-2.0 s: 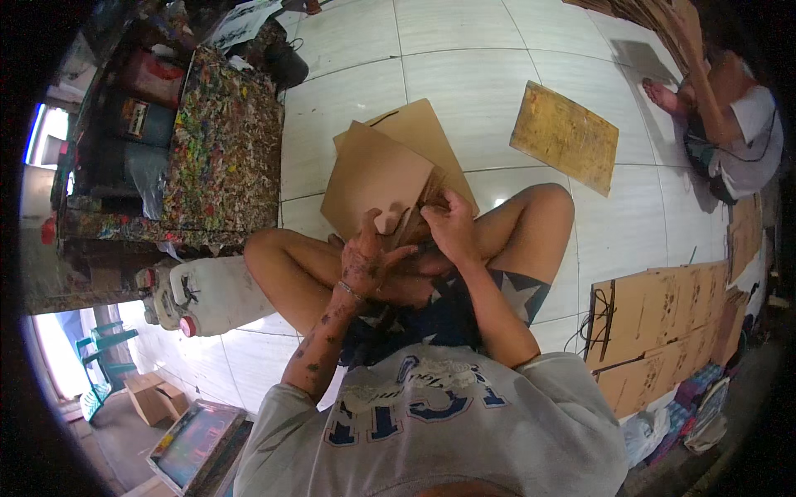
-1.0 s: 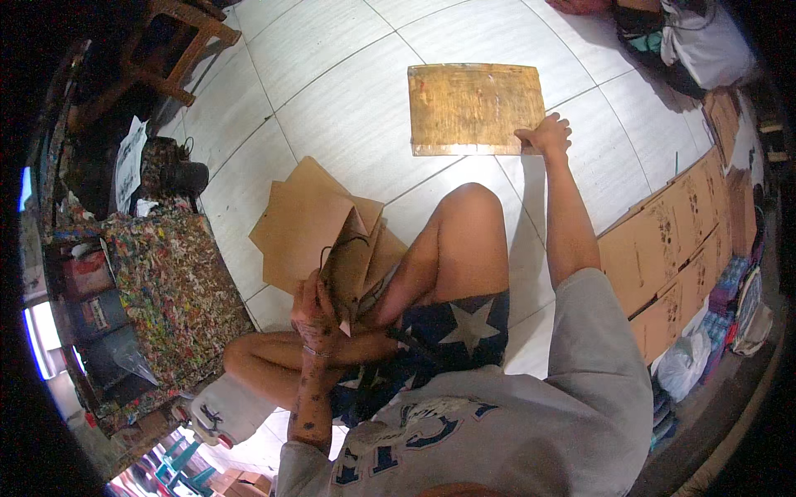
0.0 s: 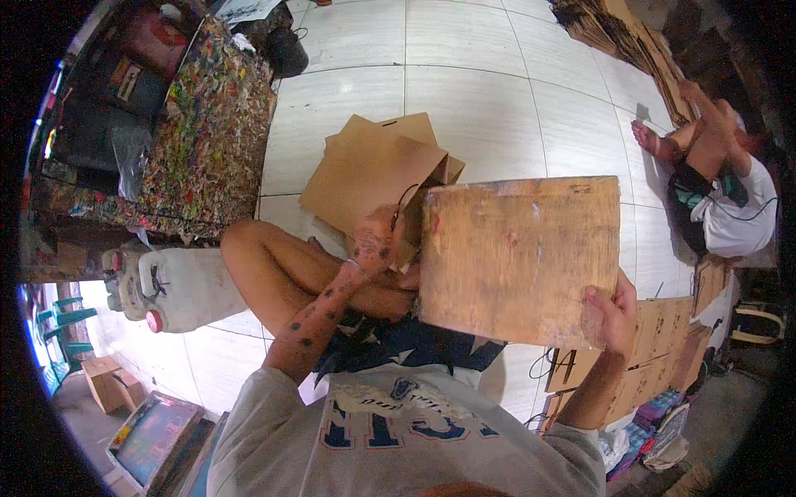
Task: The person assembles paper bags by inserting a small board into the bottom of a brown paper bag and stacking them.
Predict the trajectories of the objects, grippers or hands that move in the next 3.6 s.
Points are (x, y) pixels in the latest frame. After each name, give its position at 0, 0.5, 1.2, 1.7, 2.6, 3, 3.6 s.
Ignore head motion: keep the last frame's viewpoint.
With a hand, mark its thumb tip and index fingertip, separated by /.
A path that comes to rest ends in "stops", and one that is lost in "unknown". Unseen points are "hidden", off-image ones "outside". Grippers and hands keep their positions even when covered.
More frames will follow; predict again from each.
brown paper bag: (371, 184) (359, 200) (357, 201) (372, 175) hidden hidden hidden
paint-stained wooden board: (520, 258) (504, 247) (476, 243) hidden hidden hidden hidden
left hand: (400, 219)/(400, 209) (399, 242)/(397, 234) (392, 243)/(392, 235) (418, 246)/(423, 225) (347, 289)/(343, 281) (268, 288)/(282, 271) (391, 435)/(405, 423)
right hand: (590, 288)/(594, 266) (567, 283)/(571, 265) (511, 277)/(511, 264) (416, 248)/(415, 233) unknown

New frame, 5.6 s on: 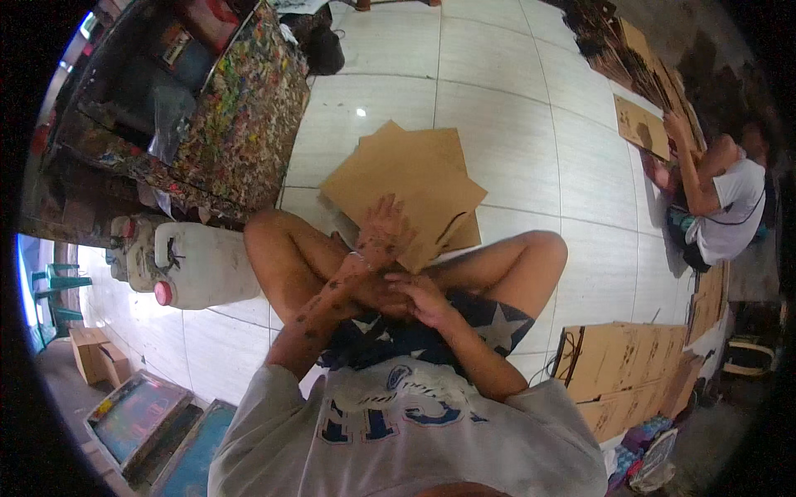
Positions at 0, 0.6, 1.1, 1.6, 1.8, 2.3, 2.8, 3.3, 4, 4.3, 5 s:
brown paper bag: (404, 193) (389, 193) (399, 199) (401, 198) (399, 205) (394, 211) (388, 195) (386, 189) (392, 187) (398, 194) (385, 213)
wooden board with yellow stains: hidden hidden hidden (610, 137) (610, 137) (610, 137) (592, 152) (586, 190) (594, 173) (535, 255) (505, 258)
left hand: (398, 222)/(392, 198) (428, 246)/(424, 238) (445, 283)/(452, 267) (437, 284)/(438, 259) (418, 266)/(400, 224) (405, 251)/(401, 249) (402, 237)/(400, 236) (406, 222)/(401, 222) (420, 216)/(413, 219) (432, 229)/(426, 229) (430, 257)/(431, 243)
right hand: (412, 265)/(403, 263) (459, 262)/(455, 257) (434, 253)/(434, 243) (440, 252)/(440, 249) (445, 248)/(445, 244) (492, 229)/(491, 228) (554, 231)/(558, 213) (583, 238)/(598, 232) (635, 233)/(635, 222) (598, 287)/(606, 262) (566, 287)/(572, 271)

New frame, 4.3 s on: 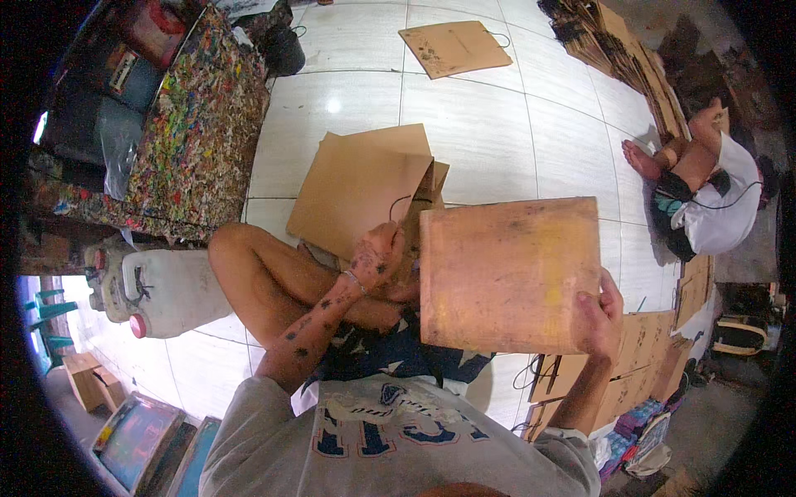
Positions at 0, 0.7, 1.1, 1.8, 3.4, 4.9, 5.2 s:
brown paper bag: (364, 199) (354, 218) (358, 208) (396, 147) hidden hidden hidden
wooden board with yellow stains: (510, 276) (476, 283) (471, 292) hidden hidden hidden hidden
left hand: (401, 238)/(395, 238) (401, 266)/(402, 251) (401, 267)/(402, 259) (453, 302)/(469, 278) (361, 229)/(341, 196) (341, 214)/(341, 193) (364, 206)/(363, 189)
right hand: (580, 296)/(588, 267) (546, 294)/(553, 276) (515, 294)/(524, 279) (448, 213)/(441, 199) (451, 219)/(454, 214) (448, 218)/(457, 218) (449, 219)/(460, 217)

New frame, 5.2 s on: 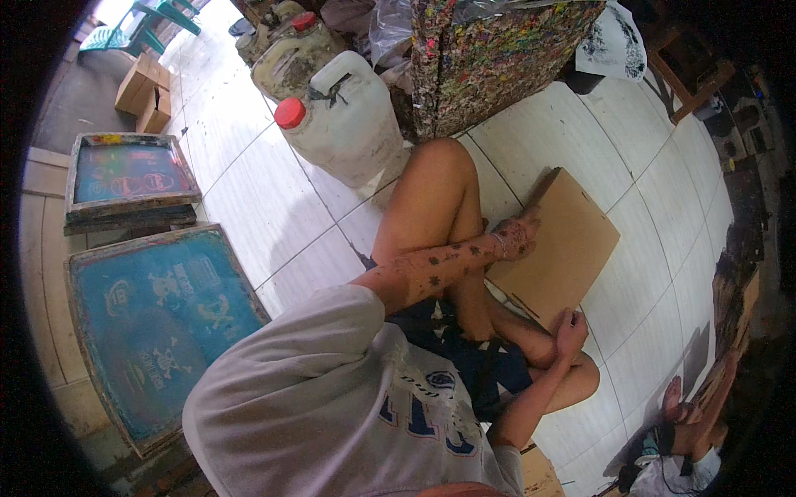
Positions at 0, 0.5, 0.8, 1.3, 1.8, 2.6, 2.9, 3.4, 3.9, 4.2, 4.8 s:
paint-stained wooden board: hidden hidden hidden hidden hidden (640, 348) (640, 348) (610, 346) (621, 355) (665, 401) (615, 344)
brown paper bag: (556, 247) (556, 247) (556, 247) (556, 247) (556, 247) (556, 247) (556, 247) (556, 247) (556, 244) (559, 239) (548, 227)
left hand: (532, 237)/(542, 225) (527, 237)/(535, 221) (528, 250)/(537, 234) (523, 244)/(531, 226) (532, 242)/(541, 223) (518, 240)/(528, 216) (517, 233)/(529, 206) (488, 287)/(525, 266) (502, 271)/(517, 261) (521, 263)/(523, 257) (529, 266)/(531, 257)
right hand: (569, 309)/(572, 314) (569, 310)/(571, 315) (568, 311)/(570, 318) (564, 309)/(569, 313) (567, 312)/(568, 315) (563, 308)/(560, 315) (600, 317)/(600, 316) (607, 368)/(616, 376) (623, 386)/(626, 392) (644, 440)/(644, 439) (607, 429)/(611, 422)

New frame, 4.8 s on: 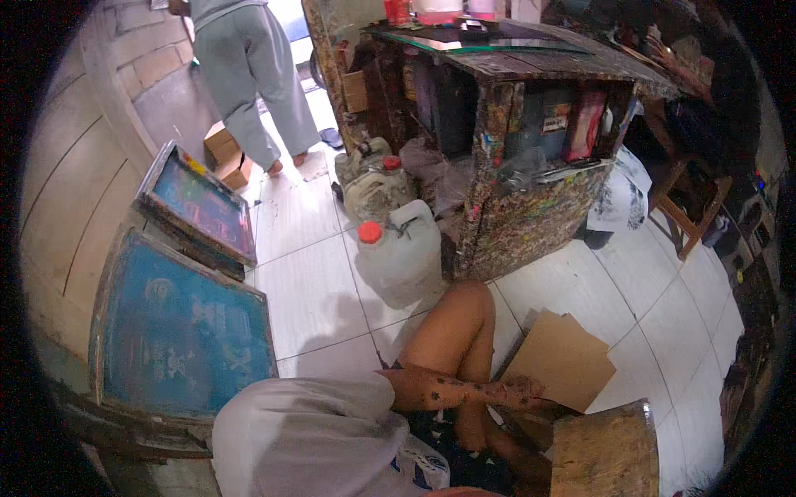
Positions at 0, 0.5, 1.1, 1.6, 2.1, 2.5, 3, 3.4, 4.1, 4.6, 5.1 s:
paint-stained wooden board: (606, 457) (619, 493) outside outside (579, 489) (574, 487) (568, 490) (573, 490) (567, 488) (568, 487) (577, 483)
left hand: (534, 398)/(537, 392) (543, 388)/(545, 381) (536, 397)/(540, 388) (544, 407)/(545, 397) (554, 414)/(548, 410) (545, 414)/(544, 409) (548, 421)/(544, 415) (551, 422)/(545, 416) (523, 408)/(540, 412) (520, 412)/(528, 407) (524, 414)/(536, 409)

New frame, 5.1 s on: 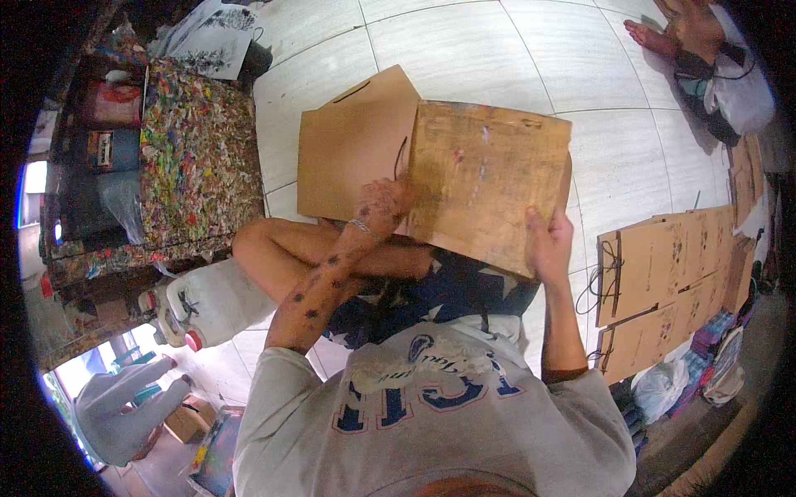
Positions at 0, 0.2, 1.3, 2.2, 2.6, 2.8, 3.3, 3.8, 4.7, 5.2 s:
brown paper bag: (354, 164) (348, 168) (372, 104) hidden hidden hidden hidden hidden hidden hidden
left hand: (398, 202)/(394, 186) (386, 206)/(384, 186) (440, 231)/(441, 196) unknown
right hand: (534, 209)/(533, 197) (532, 199)/(527, 189) (437, 171)/(433, 144) unknown

